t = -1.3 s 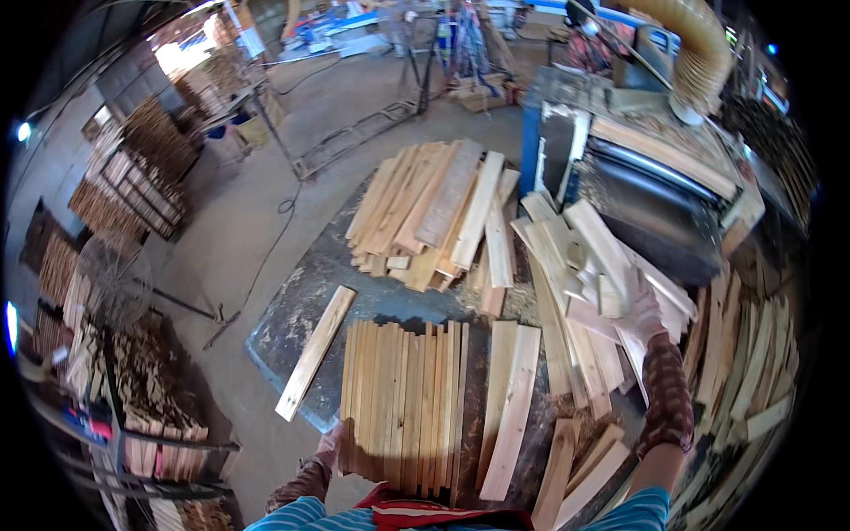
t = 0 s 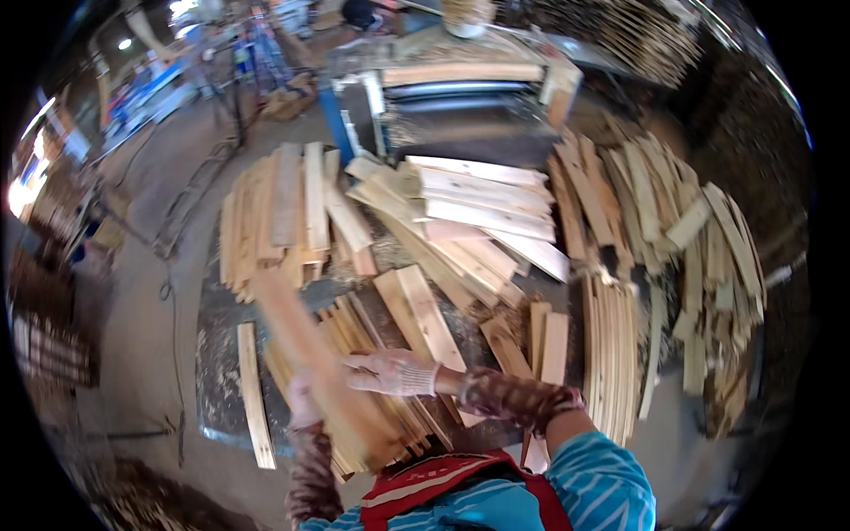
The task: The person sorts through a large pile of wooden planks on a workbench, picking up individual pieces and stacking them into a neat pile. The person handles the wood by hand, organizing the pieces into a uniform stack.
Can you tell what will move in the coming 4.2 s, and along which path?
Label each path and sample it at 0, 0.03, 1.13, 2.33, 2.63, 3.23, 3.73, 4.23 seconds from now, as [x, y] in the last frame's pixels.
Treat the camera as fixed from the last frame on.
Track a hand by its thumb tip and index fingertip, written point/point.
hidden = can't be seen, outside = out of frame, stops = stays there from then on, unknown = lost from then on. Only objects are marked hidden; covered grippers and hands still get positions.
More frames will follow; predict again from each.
light wooden plank: [321, 365] [301, 380] hidden hidden hidden hidden hidden hidden
bunch of three wooden planks: [486, 212] [486, 212] [504, 242] [475, 291] [447, 300] [235, 413] [280, 412] hidden
pale knotted plank: [529, 248] [529, 248] [529, 248] [529, 248] [514, 237] [478, 260] [397, 366] [403, 369]
left hand: [310, 375]/[318, 367] [294, 380]/[303, 371] [361, 312]/[363, 305] [444, 349]/[438, 334] [417, 376]/[411, 361] [278, 473]/[251, 458] [301, 449]/[290, 443] [299, 363]/[273, 342]
right hand: [364, 374]/[363, 347] [370, 367]/[368, 342] [456, 314]/[453, 283] [463, 345]/[476, 341] [507, 277]/[518, 252] [495, 295]/[496, 272] [405, 380]/[413, 365] [432, 254]/[445, 238]

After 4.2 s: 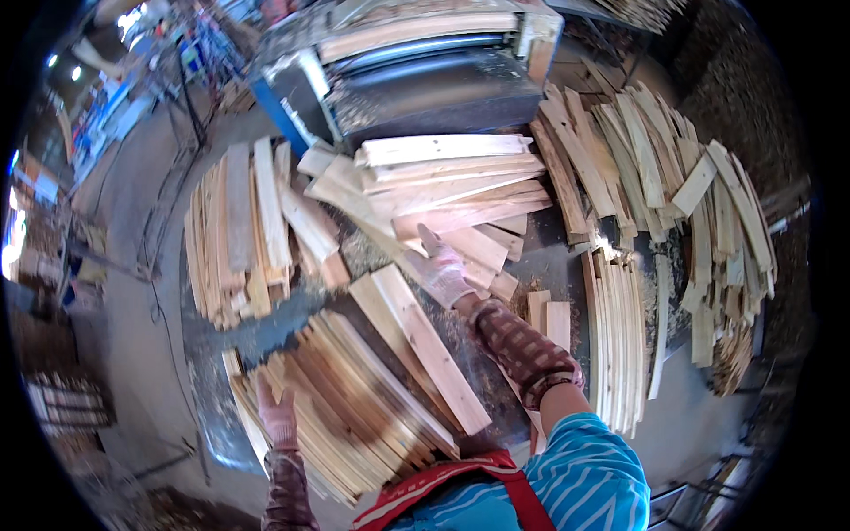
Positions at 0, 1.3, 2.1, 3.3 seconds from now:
long tan plank: hidden [471, 203] [395, 255] [284, 445]
tan wooden plank: hidden [511, 228] [503, 257] [390, 376]
left hand: [288, 391]/[259, 373] [434, 284]/[436, 253] [318, 322]/[324, 310] [298, 465]/[281, 461]
right hand: [406, 253]/[420, 229] [475, 308]/[475, 284] [493, 301]/[490, 292] [440, 387]/[440, 379]

